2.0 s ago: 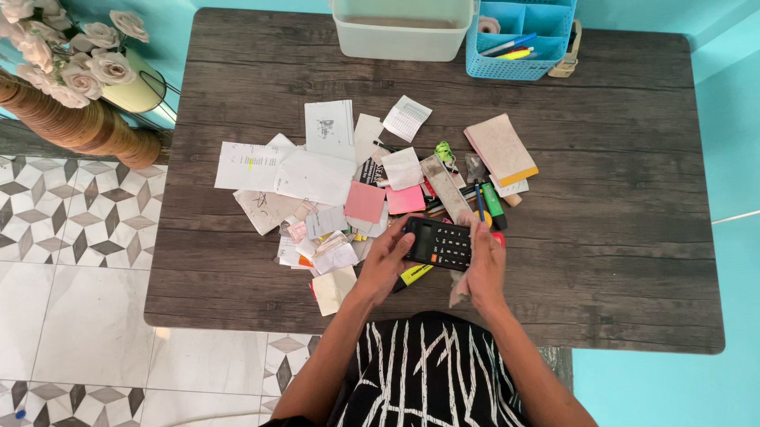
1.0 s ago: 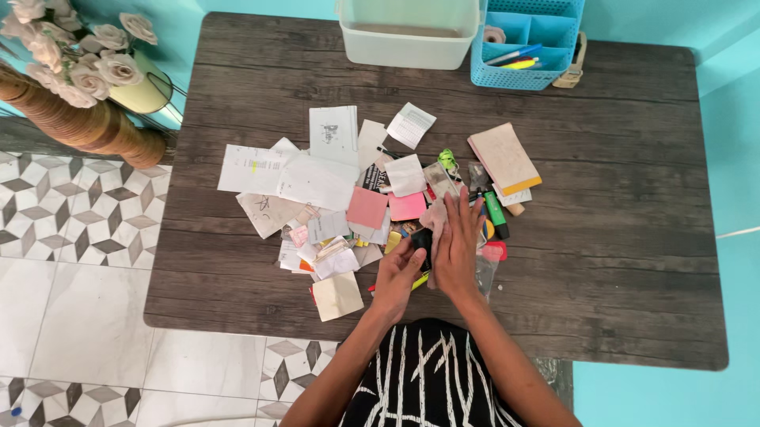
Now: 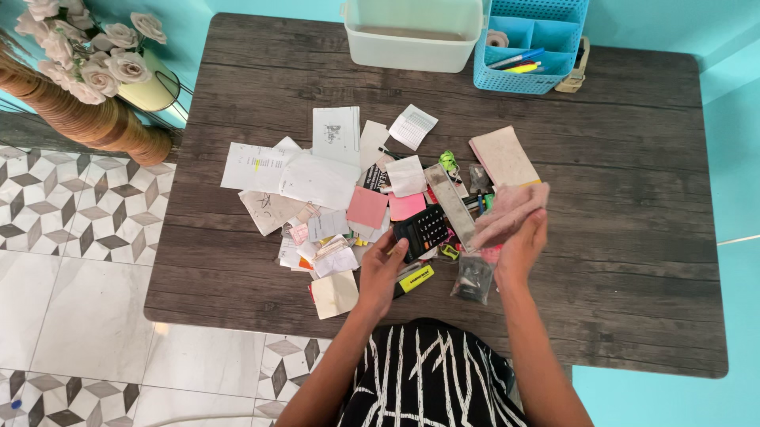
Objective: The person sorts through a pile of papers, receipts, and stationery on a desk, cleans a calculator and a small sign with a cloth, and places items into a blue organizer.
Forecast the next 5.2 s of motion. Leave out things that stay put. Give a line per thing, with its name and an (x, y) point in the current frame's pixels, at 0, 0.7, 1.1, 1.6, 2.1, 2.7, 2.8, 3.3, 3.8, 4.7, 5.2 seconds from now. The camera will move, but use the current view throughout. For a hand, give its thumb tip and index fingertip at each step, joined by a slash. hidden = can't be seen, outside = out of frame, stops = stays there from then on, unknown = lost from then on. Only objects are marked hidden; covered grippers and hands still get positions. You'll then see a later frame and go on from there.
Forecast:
black calculator: (422, 230) (424, 268) (417, 294) (429, 283) (423, 284) (417, 285) (417, 280) (426, 274) (442, 263) (555, 246) (590, 274)
pink and green cleaning cloth: (508, 213) (435, 249) (410, 261) (451, 237) (396, 248) (408, 249) (424, 247) (442, 248) (438, 297) (505, 279) (582, 264)
left hand: (404, 240)/(408, 226) (417, 268)/(421, 247) (414, 267)/(414, 253) (433, 268)/(432, 268) (408, 255)/(412, 245) (411, 256)/(418, 246) (399, 246)/(419, 247) (411, 242)/(425, 240) (421, 234)/(436, 249) (519, 269)/(508, 252) (559, 298)/(553, 283)
right hand: (542, 212)/(528, 199) (454, 222)/(436, 228) (418, 244)/(424, 250) (466, 210)/(446, 221) (407, 262)/(407, 240) (427, 254)/(421, 227) (442, 250)/(438, 224) (452, 247)/(446, 223) (449, 303)/(450, 282) (534, 277)/(536, 259) (636, 255)/(616, 242)

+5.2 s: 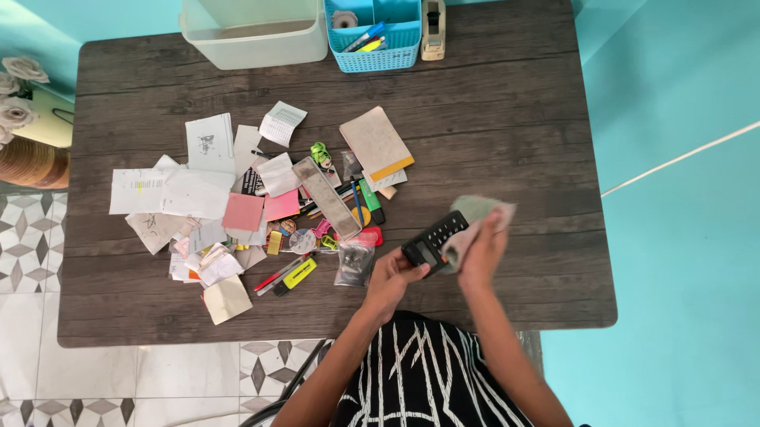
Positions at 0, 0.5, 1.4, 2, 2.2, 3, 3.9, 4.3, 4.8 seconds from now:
black calculator: (436, 242) (461, 221) (481, 112) (474, 37) (473, 28) (470, 30) (461, 20) stops
pink and green cleaning cloth: (477, 225) (468, 218) (497, 233) (497, 233) (497, 233) (497, 233) (493, 241) (493, 262) (495, 157)
left hand: (427, 268)/(426, 253) (457, 244)/(459, 230) (471, 121)/(454, 110) (464, 111)/(456, 76) (463, 107)/(456, 73) (464, 111)/(454, 76) (479, 200)/(470, 178) (474, 206)/(469, 183) (466, 114)/(458, 85)
right hand: (496, 212)/(487, 201) (475, 207)/(487, 177) (459, 160)/(496, 111) (451, 79)/(489, 46) (463, 71)/(485, 38) (462, 71)/(481, 42) (487, 184)/(492, 161) (480, 199)/(490, 175) (478, 98)/(482, 71)

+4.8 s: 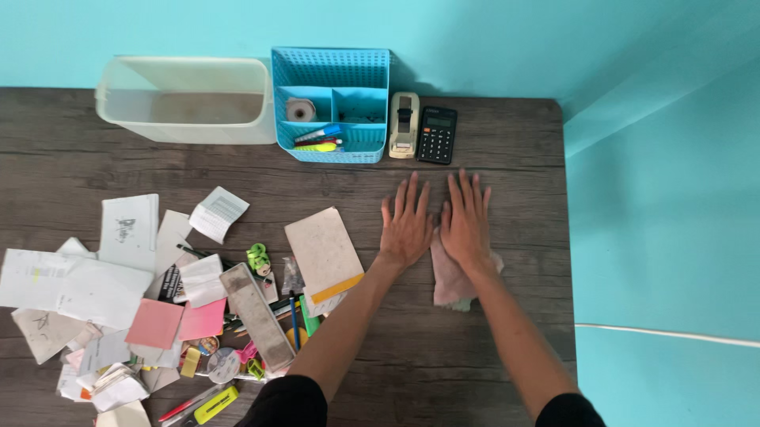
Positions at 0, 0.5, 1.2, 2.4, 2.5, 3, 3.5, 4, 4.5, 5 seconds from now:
pink and green cleaning cloth: (458, 272) (460, 253) (462, 255) (423, 379) (405, 402) (323, 400) (353, 402) (321, 403) (179, 418) (121, 389)
white KASIR sign: (258, 318) (258, 318) (258, 318) (258, 318) (258, 318) (258, 318) (258, 318) (243, 326) (155, 351) outside
left hand: (431, 218)/(425, 185) (432, 198)/(427, 166) (434, 198)/(412, 164) (408, 350)/(410, 339) (393, 372)/(397, 361) (293, 420)/(291, 403) (221, 354)/(232, 329) (227, 330)/(236, 314) (119, 340)/(170, 320) (103, 418)/(166, 391)
right hand: (446, 204)/(453, 176) (444, 184)/(441, 155) (444, 187)/(443, 159) (420, 311)/(419, 297) (403, 347)/(402, 334) (330, 406)/(340, 389) (365, 425)/(362, 398) outside/(326, 403) outside (82, 409)/(115, 365)

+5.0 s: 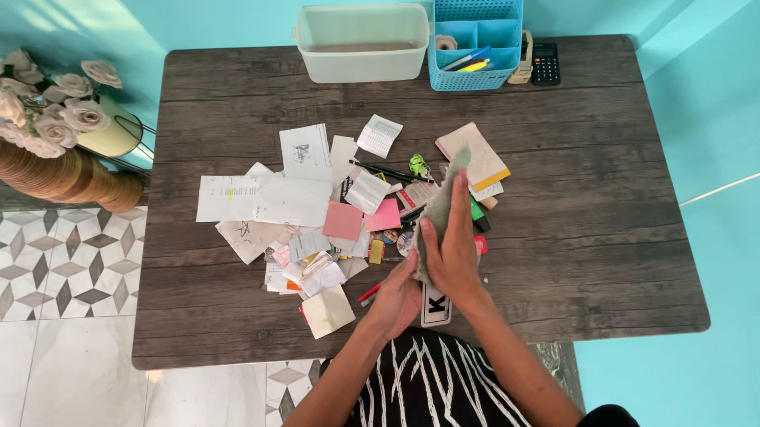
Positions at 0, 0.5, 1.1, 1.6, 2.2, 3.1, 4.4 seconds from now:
pink and green cleaning cloth: (439, 213) (446, 238) (433, 295) (422, 317) (398, 314) (438, 297) (428, 333)
white KASIR sign: (435, 274) (434, 281) (431, 274) (421, 263) (391, 278) (426, 344) (428, 274)
left hand: (409, 251)/(437, 240) (412, 256)/(437, 249) (414, 257)/(430, 257) (405, 253)/(417, 241) (370, 272)/(384, 247) (385, 289)/(433, 277) (379, 278)/(426, 256)
right hand: (425, 222)/(457, 180) (434, 243)/(454, 206) (440, 259)/(437, 243) (427, 279)/(426, 255) (388, 318)/(392, 274) (415, 296)/(441, 253) (414, 334)/(427, 289)

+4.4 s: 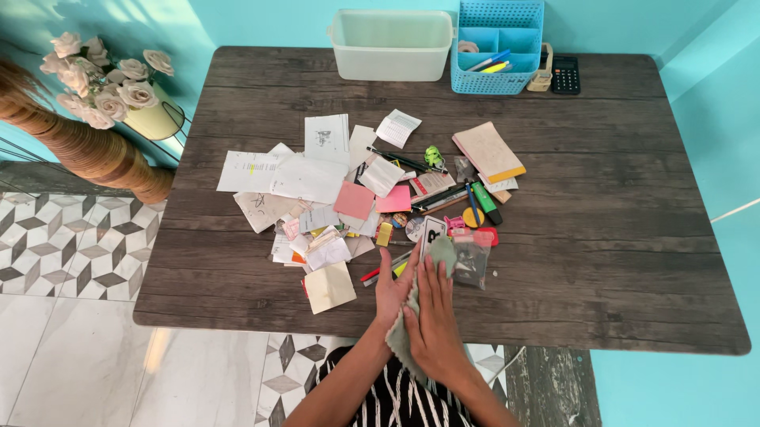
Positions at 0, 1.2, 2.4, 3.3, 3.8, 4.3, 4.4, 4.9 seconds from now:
pink and green cleaning cloth: (420, 306) (414, 293) (426, 267) (408, 291) (427, 246) (414, 287) (417, 289) (466, 282)
white KASIR sign: (427, 255) (423, 242) (421, 323) (417, 241) (419, 306) (410, 260) (410, 261) (403, 257)
left hand: (379, 252)/(428, 240) (366, 240)/(415, 224) (380, 255)/(431, 249) (370, 252)/(416, 237) (381, 253)/(429, 245) (416, 262)/(402, 225) (417, 263)/(402, 224) (403, 247)/(392, 216)
right hand: (406, 306)/(425, 263) (393, 301)/(408, 255) (415, 257)/(438, 219) (397, 295)/(415, 254) (418, 236)/(436, 200) (402, 306)/(431, 255) (410, 306)/(447, 255) (454, 288)/(469, 259)

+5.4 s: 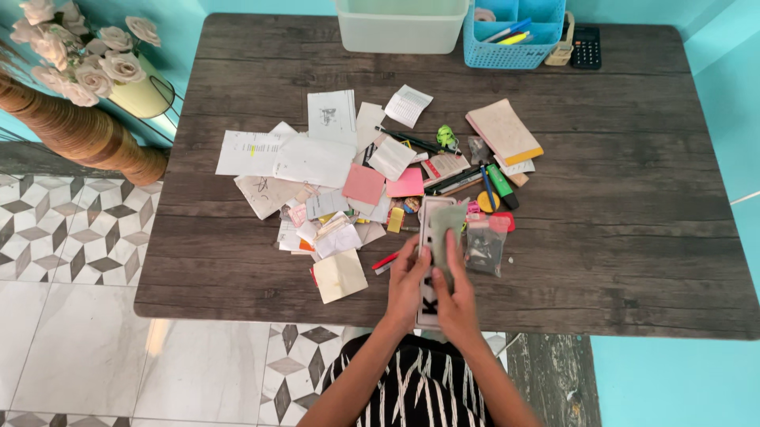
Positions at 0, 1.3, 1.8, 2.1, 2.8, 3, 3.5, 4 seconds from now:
pink and green cleaning cloth: (446, 240) (446, 296) (446, 294) (449, 296) (457, 275) (461, 275) (459, 265) (431, 287)
white KASIR sign: (432, 262) (433, 289) (434, 292) (437, 293) (444, 295) (444, 297) (440, 301) (423, 288)
left hand: (425, 250)/(431, 235) (429, 273)/(440, 259) (430, 273)/(438, 259) (431, 275)/(439, 264) (439, 279)/(448, 266) (442, 280)/(452, 273) (431, 275)/(448, 272) (409, 267)/(431, 264)
right hand: (439, 267)/(452, 231) (446, 285)/(450, 263) (442, 280)/(464, 246) (442, 283)/(462, 248) (452, 277)/(475, 244) (456, 266)/(476, 237) (453, 266)/(481, 232) (423, 299)/(435, 261)

